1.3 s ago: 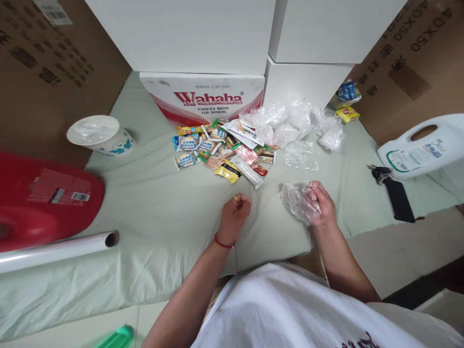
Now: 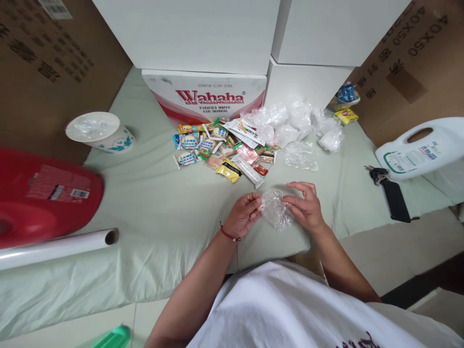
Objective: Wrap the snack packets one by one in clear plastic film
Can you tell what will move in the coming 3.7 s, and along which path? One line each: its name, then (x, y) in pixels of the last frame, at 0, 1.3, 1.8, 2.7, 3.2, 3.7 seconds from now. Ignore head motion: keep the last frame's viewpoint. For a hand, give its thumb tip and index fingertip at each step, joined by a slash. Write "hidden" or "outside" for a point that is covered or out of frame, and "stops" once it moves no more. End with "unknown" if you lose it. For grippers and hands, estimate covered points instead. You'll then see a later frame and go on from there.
clear plastic film piece: (276, 209) (293, 216) (287, 196) (274, 216) (278, 211) (258, 206)
left hand: (264, 199)/(260, 202) (271, 206)/(269, 208) (256, 200)/(254, 202) (237, 216)/(228, 213) (254, 202)/(254, 216) (246, 191)/(245, 203)
right hand: (286, 202)/(283, 198) (296, 184)/(294, 187) (310, 179)/(309, 181) (291, 181)/(293, 185) (284, 181)/(285, 174) (270, 202)/(267, 209)

